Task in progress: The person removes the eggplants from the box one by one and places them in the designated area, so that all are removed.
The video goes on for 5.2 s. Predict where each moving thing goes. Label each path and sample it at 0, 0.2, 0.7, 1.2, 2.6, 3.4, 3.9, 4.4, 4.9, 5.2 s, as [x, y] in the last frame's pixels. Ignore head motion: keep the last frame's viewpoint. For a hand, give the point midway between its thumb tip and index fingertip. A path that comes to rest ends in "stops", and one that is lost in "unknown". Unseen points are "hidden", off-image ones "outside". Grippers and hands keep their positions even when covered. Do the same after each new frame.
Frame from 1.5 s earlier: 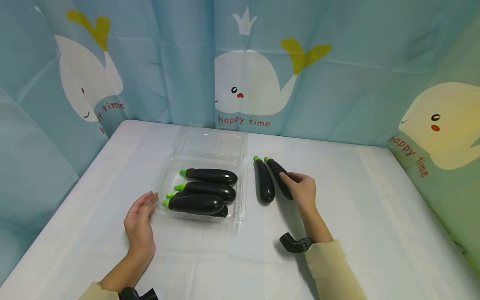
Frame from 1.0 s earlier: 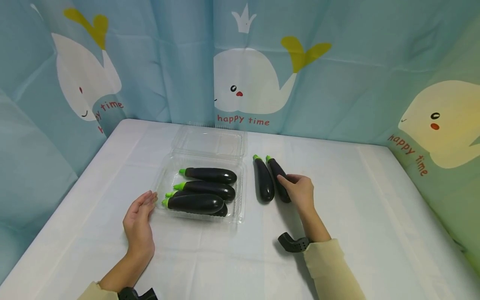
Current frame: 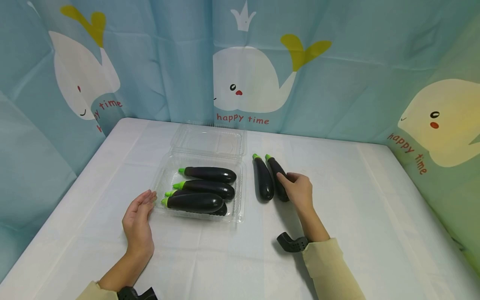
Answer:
dark purple toy eggplant: [194, 203] [194, 203] [194, 203] [194, 203] [194, 203] [192, 201] [192, 202] [201, 184] [233, 167] [249, 160]
right hand: [292, 174] [294, 174] [294, 165] [285, 158] [216, 191] [199, 201] [198, 203] [214, 186] [244, 169] [262, 162]

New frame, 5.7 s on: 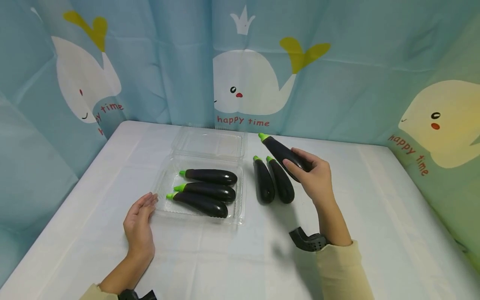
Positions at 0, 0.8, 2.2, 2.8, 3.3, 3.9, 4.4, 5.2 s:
dark purple toy eggplant: [284, 156] [295, 162] [294, 175] [290, 177] stops
right hand: [296, 155] [309, 160] [308, 173] [304, 175] [304, 175] [307, 174] [310, 173] [303, 151]

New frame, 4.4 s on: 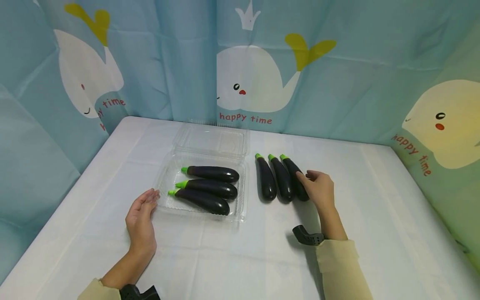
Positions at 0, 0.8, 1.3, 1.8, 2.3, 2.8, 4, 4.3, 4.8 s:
dark purple toy eggplant: [201, 201] [201, 201] [201, 201] [201, 201] [201, 201] [201, 201] [194, 201] [196, 193] [212, 174]
right hand: [313, 171] [306, 150] [290, 148] [259, 160] [234, 178] [217, 191] [209, 203] [212, 195] [228, 179]

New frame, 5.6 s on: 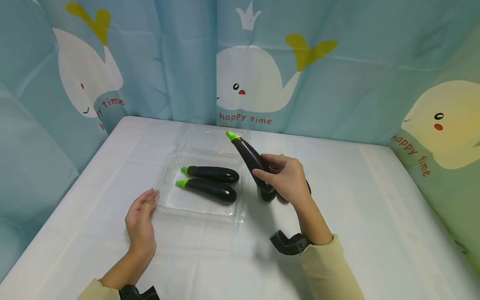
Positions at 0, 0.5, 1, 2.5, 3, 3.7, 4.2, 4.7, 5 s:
dark purple toy eggplant: [251, 158] [282, 154] [303, 157] [317, 173] [313, 176] stops
right hand: [268, 164] [297, 158] [317, 160] [331, 173] [327, 177] [324, 176] [327, 174] [328, 159] [327, 151]

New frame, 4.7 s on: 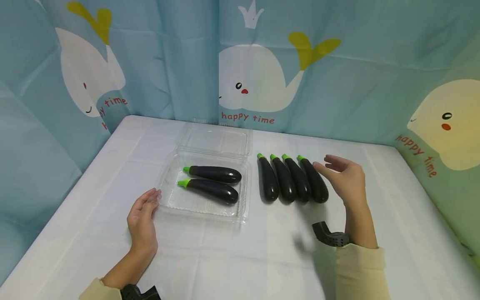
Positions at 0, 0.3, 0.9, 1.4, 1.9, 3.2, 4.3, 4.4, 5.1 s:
dark purple toy eggplant: [210, 190] [210, 190] [210, 190] [210, 190] [210, 190] [208, 187] [227, 166] [230, 164] [269, 155]
right hand: [331, 159] [330, 151] [296, 155] [267, 164] [253, 171] [228, 189] [245, 176] [250, 174] [286, 167]

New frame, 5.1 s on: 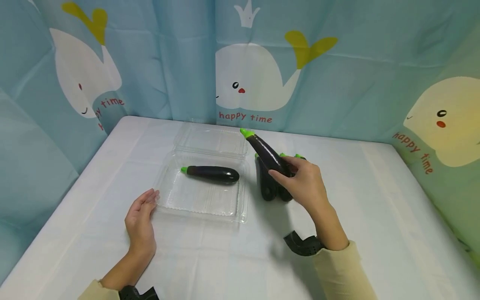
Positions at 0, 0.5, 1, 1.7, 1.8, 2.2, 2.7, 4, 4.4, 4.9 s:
dark purple toy eggplant: [267, 154] [295, 154] [318, 158] [332, 169] [332, 169] [328, 174] [327, 176] [319, 173] stops
right hand: [284, 166] [312, 167] [335, 169] [347, 178] [346, 178] [344, 181] [343, 184] [349, 170] [340, 160] [310, 158]

